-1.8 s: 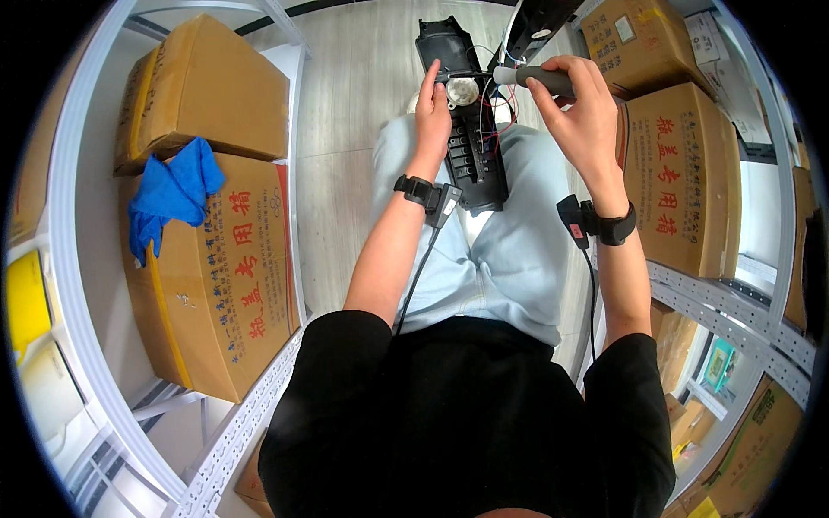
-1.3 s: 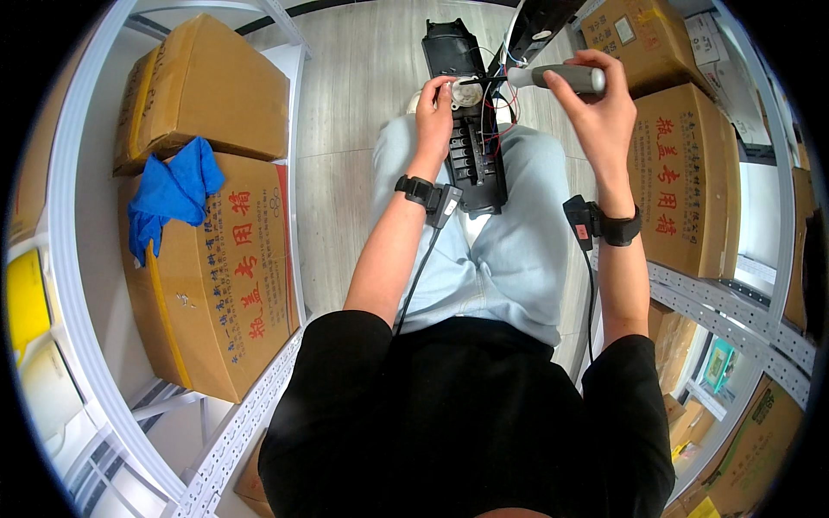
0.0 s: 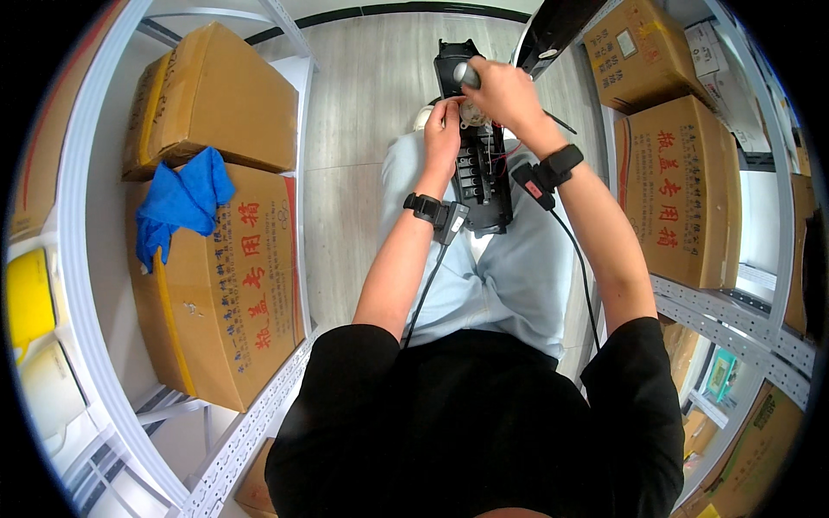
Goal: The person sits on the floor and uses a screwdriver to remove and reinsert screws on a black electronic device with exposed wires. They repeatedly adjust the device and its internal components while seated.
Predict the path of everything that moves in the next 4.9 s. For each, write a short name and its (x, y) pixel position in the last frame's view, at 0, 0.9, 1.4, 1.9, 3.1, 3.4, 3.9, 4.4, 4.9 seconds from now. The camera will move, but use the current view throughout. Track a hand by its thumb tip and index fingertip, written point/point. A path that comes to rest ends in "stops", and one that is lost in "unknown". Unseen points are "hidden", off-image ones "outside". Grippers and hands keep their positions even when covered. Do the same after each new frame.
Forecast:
gray-handled screwdriver: (495, 91) (622, 162) (572, 200) (561, 203) (565, 208) (564, 207) (561, 206) (558, 205) (551, 190)
push-button switch assembly: (482, 172) (482, 158) (489, 164) (491, 162) stops
left hand: (455, 103)/(463, 100) (462, 116)/(428, 90) (482, 127)/(474, 110) (483, 125)/(467, 109) (489, 132)/(477, 108) (476, 117)/(471, 104) stops
right hand: (467, 86)/(474, 74) (606, 159)/(628, 143) (574, 199)/(586, 187) (563, 205)/(575, 193) stops

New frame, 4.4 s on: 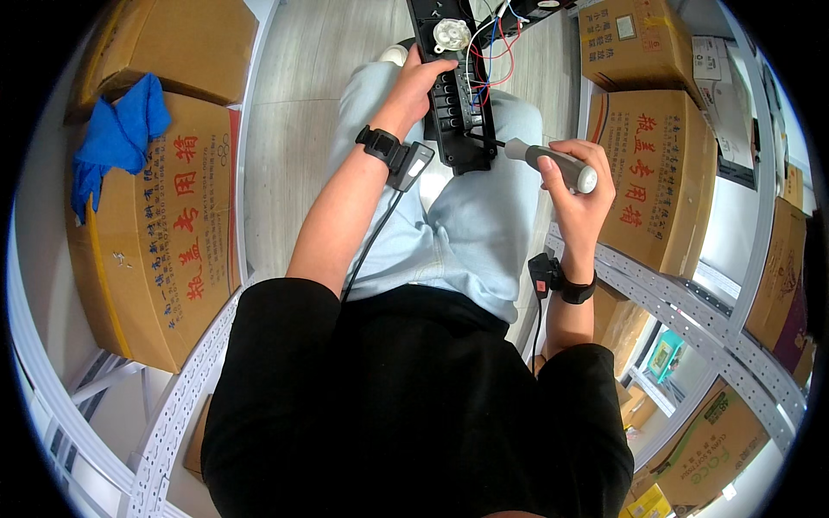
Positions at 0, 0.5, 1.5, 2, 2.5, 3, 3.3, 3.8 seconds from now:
gray-handled screwdriver: (536, 157) (532, 139) (532, 135) (528, 126) (533, 132) (536, 129) stops
right hand: (537, 160)/(554, 149) (534, 143)/(568, 130) (541, 138)/(556, 123) (527, 118)/(550, 112) (537, 136)/(552, 114) (541, 137)/(545, 110) (538, 137)/(546, 109) (534, 117)/(567, 113)

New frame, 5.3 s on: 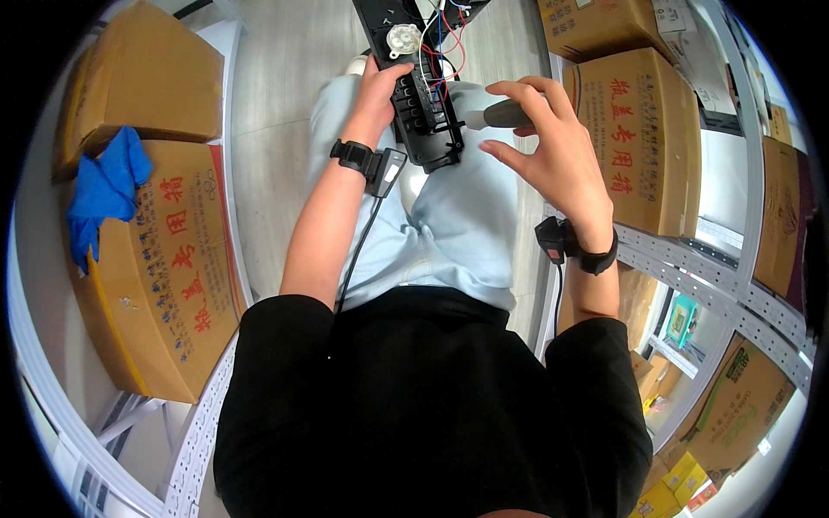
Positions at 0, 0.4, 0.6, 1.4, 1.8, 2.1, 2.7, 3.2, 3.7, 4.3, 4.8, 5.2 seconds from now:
gray-handled screwdriver: (495, 115) (496, 116) (499, 118) (496, 109) (459, 137) (455, 133) (450, 118) (436, 9) (462, 13) (448, 115) (456, 113) (460, 114)
right hand: (499, 130)/(501, 95) (497, 123)/(507, 94) (504, 122)/(519, 98) (484, 116)/(481, 97) (441, 140)/(441, 126) (441, 136)/(439, 120) (439, 130)/(444, 109) (418, 23)/(424, 10) (437, 24)/(445, 18) (426, 125)/(440, 99) (433, 121)/(446, 98) (435, 119)/(450, 98)

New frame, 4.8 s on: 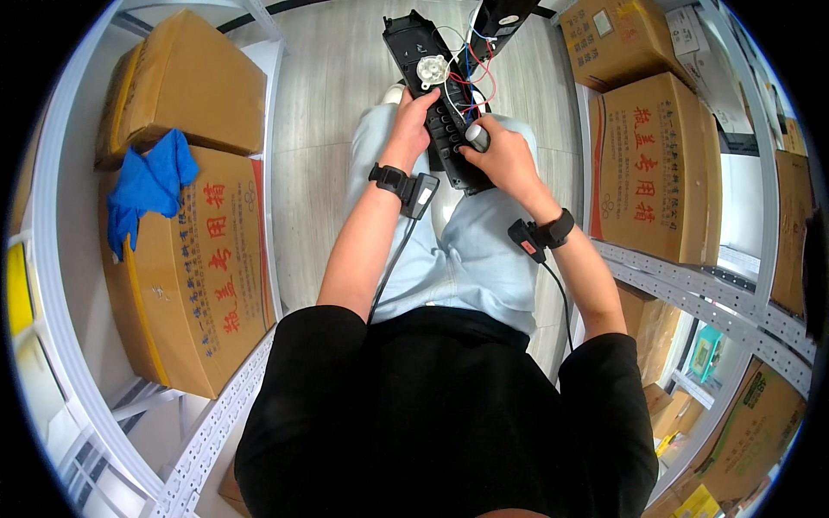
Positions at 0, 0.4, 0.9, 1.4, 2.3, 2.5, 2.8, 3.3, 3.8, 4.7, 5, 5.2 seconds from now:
black plastic fan control housing: (438, 102) (439, 101) (437, 99) (437, 99) (435, 98) (435, 99) (438, 99) (433, 97) (418, 93) (178, 62) (149, 90) (139, 105)
gray-handled screwdriver: (486, 142) (490, 143) (499, 139) (558, 139) (557, 130) (538, 102) (464, 85) (451, 71) (463, 71) (465, 63) (462, 59) (461, 55)
round white timer mechanism: (431, 70) (432, 70) (427, 70) (424, 68) (423, 68) (425, 69) (424, 67) (436, 66) (446, 66) (453, 72) (449, 69) (447, 66)
push-button switch assembly: (457, 126) (459, 124) (462, 116) (499, 112) (507, 131) (492, 124) hidden hidden hidden hidden hidden hidden
left hand: (437, 89)/(430, 77) (436, 88)/(430, 77) (433, 87)/(427, 76) (427, 86)/(424, 75) (426, 85)/(420, 76) (427, 86)/(421, 76) (430, 86)/(426, 74) (428, 86)/(424, 75) (408, 85)/(402, 74) (165, 66)/(162, 62) (131, 103)/(127, 115) (127, 109)/(114, 133)
right hand: (465, 149)/(476, 128) (466, 147)/(480, 128) (478, 136)/(489, 119) (529, 122)/(533, 120) (539, 132)/(544, 127) (517, 104)/(524, 91) (436, 87)/(430, 60) (424, 74)/(423, 44) (450, 77)/(447, 51) (450, 71)/(455, 55) (448, 67)/(451, 49) (450, 63)/(453, 45)

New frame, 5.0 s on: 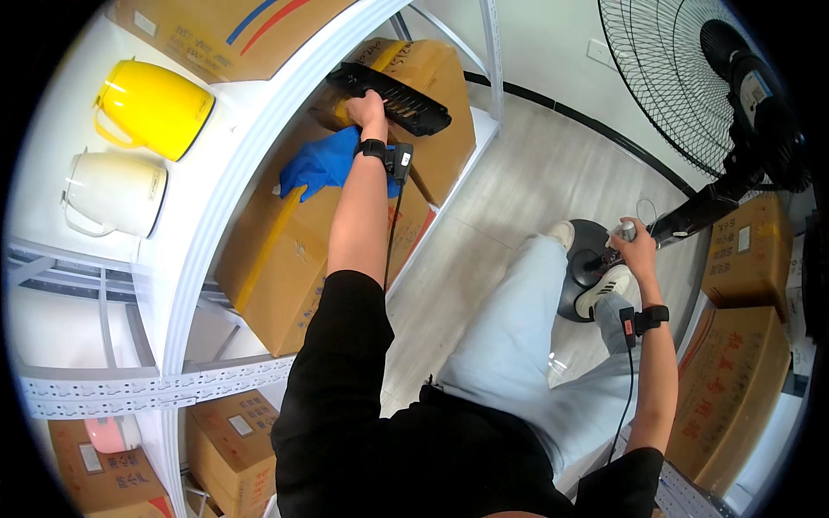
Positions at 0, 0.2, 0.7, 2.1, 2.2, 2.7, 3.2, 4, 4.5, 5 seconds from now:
black plastic fan control housing: (390, 98) (375, 102) (371, 101) (381, 99) stops
gray-handled screwdriver: (626, 233) (626, 230) (620, 234) (643, 260) (641, 257) (644, 236) (633, 255) (656, 294) (631, 302) (612, 292)
round white timer mechanism: (613, 237) (613, 234) (608, 235) (622, 233) (620, 231) (632, 208) (628, 223) hidden hidden hidden
push-button switch assembly: hidden hidden hidden (593, 252) (594, 250) (581, 240) (584, 242) (591, 249) (604, 258) (609, 267)
left hand: (366, 93)/(355, 99) (359, 94)/(336, 103) (341, 101)/(323, 99) (594, 235)/(597, 243) (590, 235)/(593, 241) (575, 240)/(577, 227) (576, 224)/(579, 214) (595, 240)/(592, 225) (602, 239)/(605, 233) (606, 252)/(610, 240)
right hand: (613, 235)/(621, 220) (616, 233)/(624, 218) (606, 236)/(615, 221) (632, 230)/(635, 224) (628, 227)/(632, 222) (633, 207)/(645, 206) (624, 230)/(637, 219) (680, 271)/(678, 269) (648, 276)/(643, 271) (610, 263)/(609, 257)

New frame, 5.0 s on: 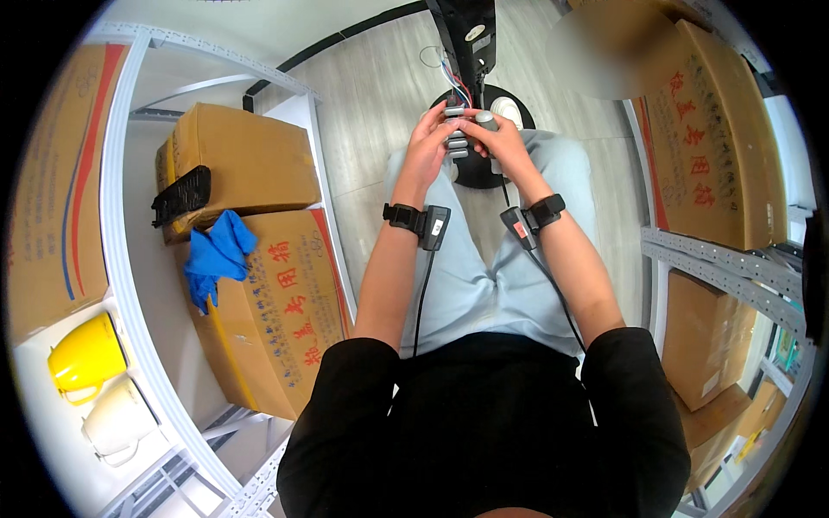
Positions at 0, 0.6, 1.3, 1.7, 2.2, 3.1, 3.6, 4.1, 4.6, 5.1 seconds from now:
push-button switch assembly: (456, 131) (457, 134) (457, 118) (427, 111) (418, 114) (420, 113) stops
left hand: (450, 117)/(450, 101) (449, 122)/(452, 103) (447, 122)/(450, 103) (409, 116)/(429, 104) (400, 119)/(419, 104) (401, 117)/(417, 102) (408, 119)/(418, 100) (414, 120)/(416, 98) (416, 121)/(421, 100) (420, 122)/(422, 99)
right hand: (461, 124)/(461, 117) (463, 124)/(459, 117) (484, 108)/(474, 107) (501, 104)/(490, 102) (491, 110)/(480, 109) unknown

